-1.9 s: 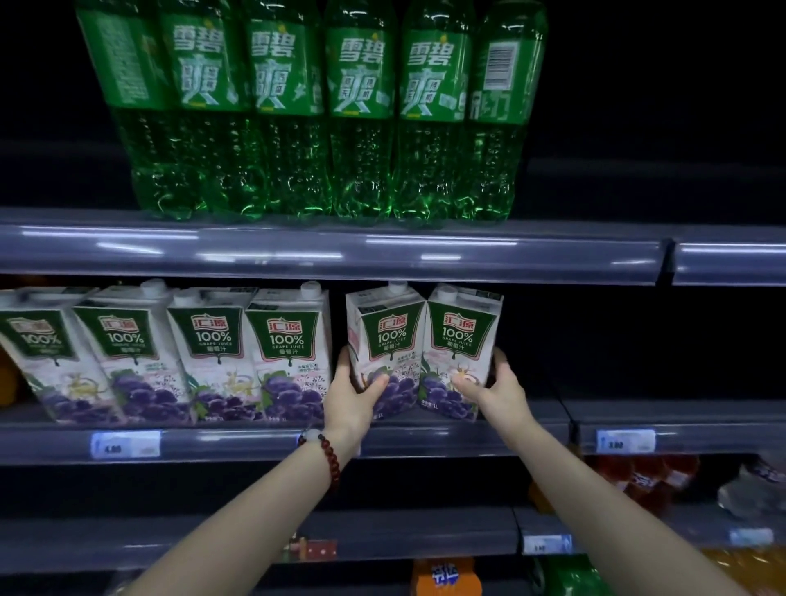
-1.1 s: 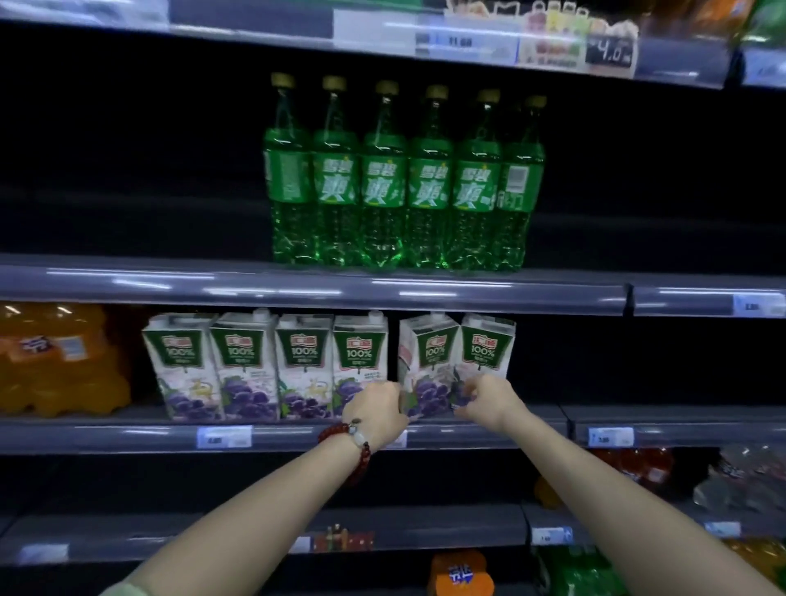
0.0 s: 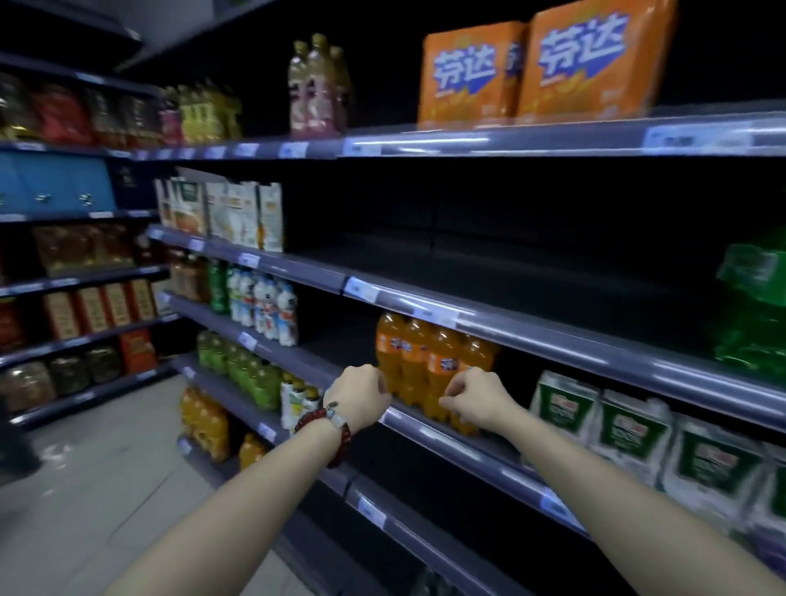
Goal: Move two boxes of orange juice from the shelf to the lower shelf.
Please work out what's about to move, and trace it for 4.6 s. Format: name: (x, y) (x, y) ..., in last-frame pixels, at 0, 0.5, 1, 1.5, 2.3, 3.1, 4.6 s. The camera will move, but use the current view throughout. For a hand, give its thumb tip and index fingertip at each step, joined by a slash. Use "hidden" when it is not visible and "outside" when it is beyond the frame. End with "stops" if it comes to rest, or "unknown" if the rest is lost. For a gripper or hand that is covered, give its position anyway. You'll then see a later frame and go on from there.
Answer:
orange juice carton: (250, 215) (250, 215) (250, 215) (250, 215) (248, 213) (258, 216) (323, 225)
orange juice carton: (271, 217) (271, 217) (271, 217) (271, 217) (270, 218) (275, 219) (343, 225)
left hand: (385, 389)/(384, 393) (261, 302)/(250, 314) (201, 283)/(189, 292) (195, 261)/(190, 267) (251, 219)/(245, 222) (263, 218)/(258, 214) (317, 227)/(325, 215)
right hand: (437, 399)/(442, 403) (321, 303)/(324, 308) (256, 280)/(260, 284) (241, 252)/(246, 256) (270, 229)/(286, 233) (271, 225)/(291, 220) (340, 236)/(366, 224)

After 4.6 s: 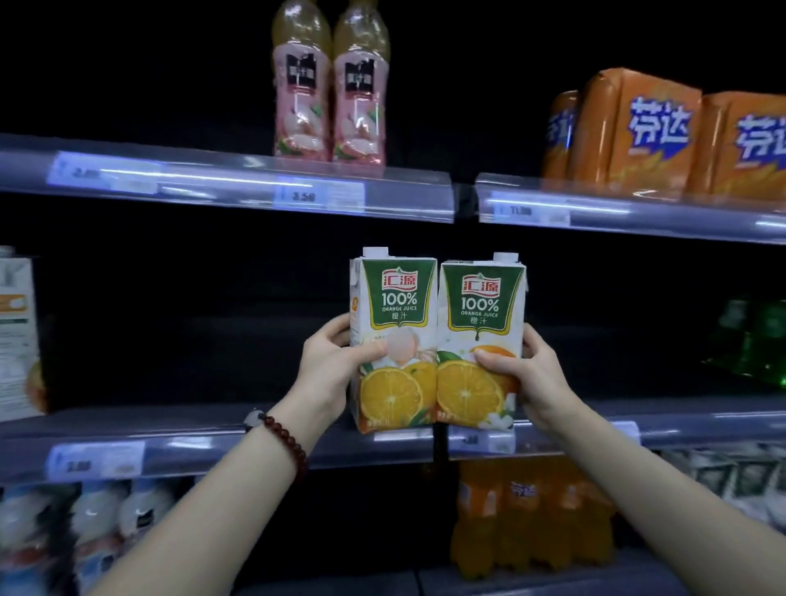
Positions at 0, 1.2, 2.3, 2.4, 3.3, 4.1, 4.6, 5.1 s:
orange juice carton: (394, 343) (636, 344) (734, 340) (722, 339) (705, 347) (729, 347) (712, 346) (712, 346)
orange juice carton: (480, 343) (727, 345) outside outside (776, 347) outside outside hidden
left hand: (392, 352)/(374, 321) (630, 346)/(612, 322) (735, 344)/(706, 321) (725, 344)/(693, 321) (711, 350)/(667, 329) (710, 367)/(688, 357) (652, 403)/(645, 404) (432, 447)/(423, 458)
right hand: (472, 362)/(485, 330) (711, 360)/(704, 327) outside/(769, 324) (780, 356)/(765, 323) (760, 363)/(726, 336) (776, 375)/(773, 360) (710, 419)/(717, 428) (488, 432)/(493, 440)

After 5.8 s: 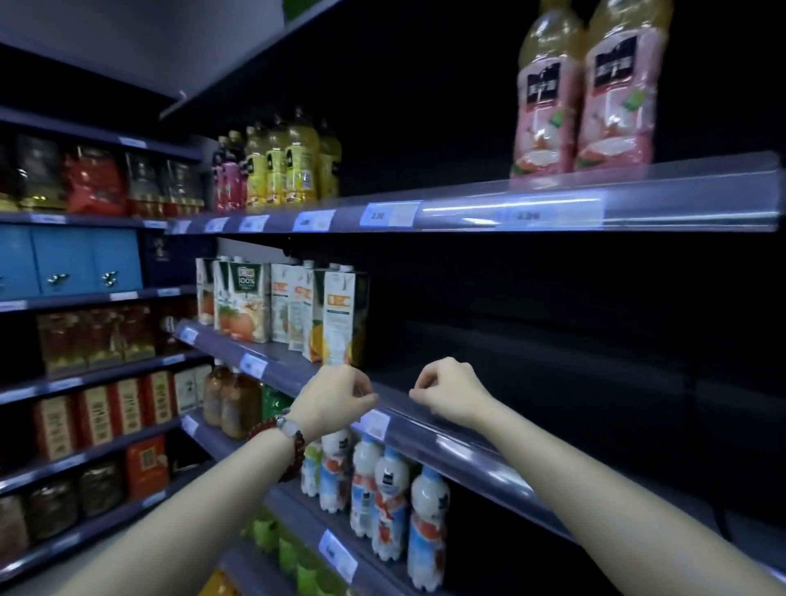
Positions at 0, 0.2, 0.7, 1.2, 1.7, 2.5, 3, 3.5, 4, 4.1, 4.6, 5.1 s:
orange juice carton: (314, 315) (314, 315) (314, 315) (320, 315) (329, 320) (340, 322) (495, 386) (738, 441) outside outside outside outside
orange juice carton: (343, 318) (343, 318) (333, 320) (333, 320) (342, 324) (379, 341) (607, 434) outside outside outside outside outside
left hand: (377, 391)/(368, 404) (338, 373)/(332, 384) (307, 321)/(306, 324) (334, 321)/(316, 314) (339, 328)/(334, 310) (340, 328)/(347, 312) (485, 378)/(497, 367) (734, 430)/(720, 414) outside outside outside outside
right hand: (411, 391)/(416, 397) (380, 380)/(380, 383) (335, 338)/(362, 330) (326, 333)/(362, 330) (341, 331)/(375, 320) (381, 354)/(417, 333) (601, 451)/(648, 409) outside outside outside outside outside

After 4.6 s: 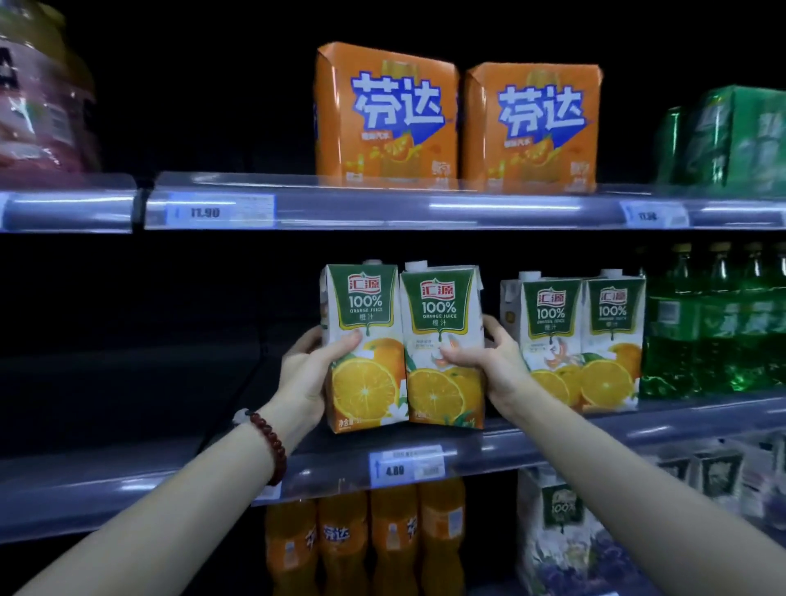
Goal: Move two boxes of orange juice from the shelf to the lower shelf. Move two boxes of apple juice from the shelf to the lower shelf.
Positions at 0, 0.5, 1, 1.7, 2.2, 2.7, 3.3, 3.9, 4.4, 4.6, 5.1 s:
orange juice carton: (365, 347) (368, 352) (373, 356) (377, 360) (399, 359) (400, 358) (396, 358) (396, 358) hidden hidden hidden
orange juice carton: (443, 347) (438, 349) (443, 352) (451, 354) (469, 354) (470, 353) (472, 351) (472, 351) hidden hidden hidden
left hand: (363, 341)/(350, 330) (368, 346)/(354, 332) (372, 360)/(360, 337) (370, 363)/(355, 343) (393, 359)/(373, 340) (391, 356)/(371, 346) (347, 406)/(340, 395) outside outside outside outside
right hand: (438, 362)/(459, 320) (434, 359)/(448, 325) (440, 348)/(463, 329) (453, 349)/(462, 340) (473, 349)/(470, 353) (475, 353)/(498, 377) (446, 405)/(460, 398) (129, 499)/(116, 494) outside outside outside

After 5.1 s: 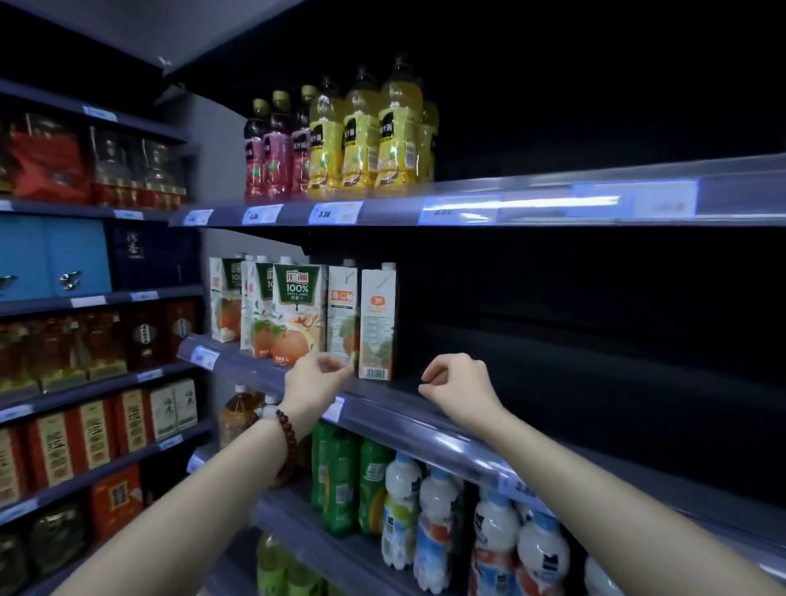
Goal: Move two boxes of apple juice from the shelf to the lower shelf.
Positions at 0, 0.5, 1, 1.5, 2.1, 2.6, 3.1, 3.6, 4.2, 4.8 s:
apple juice carton: (343, 316) (343, 316) (343, 311) (349, 311) (359, 318) (359, 321) (372, 327) (449, 335) (614, 359) outside
apple juice carton: (378, 323) (372, 320) (375, 319) (395, 324) (408, 328) (410, 330) (410, 332) (511, 351) (773, 388) outside
left hand: (352, 366)/(351, 373) (337, 328)/(326, 319) (349, 336)/(331, 313) (368, 332)/(330, 319) (361, 340)/(334, 323) (363, 338)/(343, 317) (368, 342)/(344, 310) (442, 362)/(432, 323) (640, 393)/(595, 339) outside
right hand: (422, 385)/(422, 382) (376, 342)/(397, 327) (358, 327)/(391, 317) (385, 336)/(411, 319) (405, 343)/(425, 321) (402, 347)/(428, 321) (404, 345)/(437, 321) (508, 376)/(538, 335) (750, 421)/(785, 357) outside

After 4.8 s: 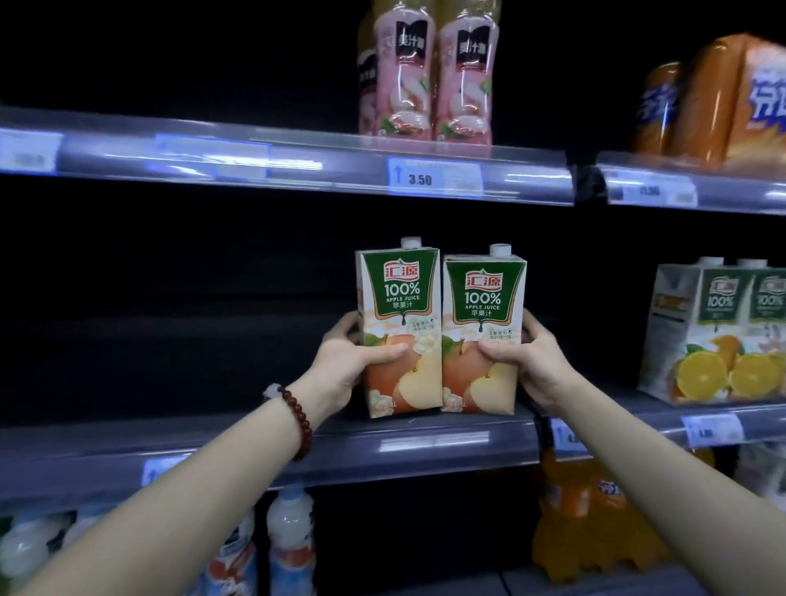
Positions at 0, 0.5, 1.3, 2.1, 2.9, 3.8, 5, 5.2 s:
apple juice carton: (400, 332) (418, 339) (416, 341) (406, 341) stops
apple juice carton: (481, 334) (498, 336) (502, 341) (493, 346) hidden hidden hidden hidden
left hand: (405, 355)/(384, 317) (423, 360)/(406, 323) (423, 364)/(403, 328) (303, 394)/(303, 388) outside outside outside outside
right hand: (479, 354)/(487, 312) (491, 351)/(497, 322) (490, 348)/(492, 330) (391, 412)/(397, 390) outside outside outside outside

